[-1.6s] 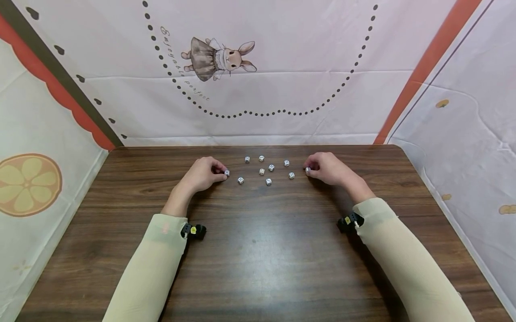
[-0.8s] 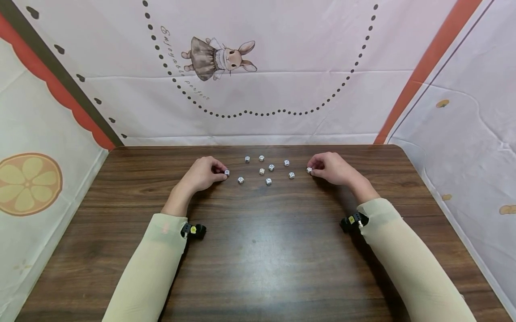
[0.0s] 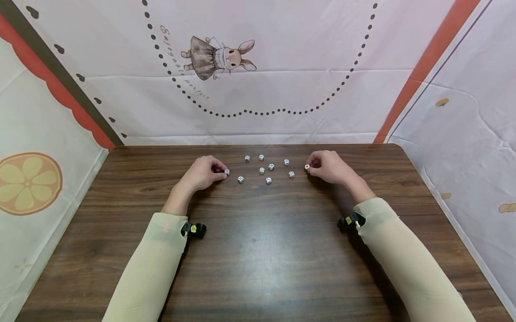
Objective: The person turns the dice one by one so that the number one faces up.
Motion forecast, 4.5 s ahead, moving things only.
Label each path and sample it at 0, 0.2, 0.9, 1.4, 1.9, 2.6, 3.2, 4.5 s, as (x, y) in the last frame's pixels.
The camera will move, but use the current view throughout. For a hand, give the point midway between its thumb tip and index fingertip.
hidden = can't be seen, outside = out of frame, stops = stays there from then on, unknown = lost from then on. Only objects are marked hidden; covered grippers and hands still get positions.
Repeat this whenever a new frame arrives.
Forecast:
small white die: (307, 167) (307, 168) (308, 169) (307, 172) (294, 187) (287, 193) stops
right hand: (306, 169) (306, 169) (307, 171) (306, 174) (293, 190) (286, 196) (291, 176) (291, 175)

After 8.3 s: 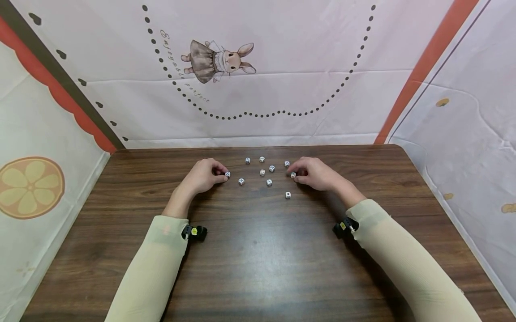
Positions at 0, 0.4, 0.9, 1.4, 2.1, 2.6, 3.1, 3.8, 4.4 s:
small white die: (293, 175) (293, 175) (294, 173) (295, 175) (296, 175) (295, 176) (295, 183) (295, 193) (294, 194)
right hand: (288, 176) (289, 177) (292, 174) (293, 176) (294, 176) (295, 178) (295, 185) (295, 194) (294, 197)

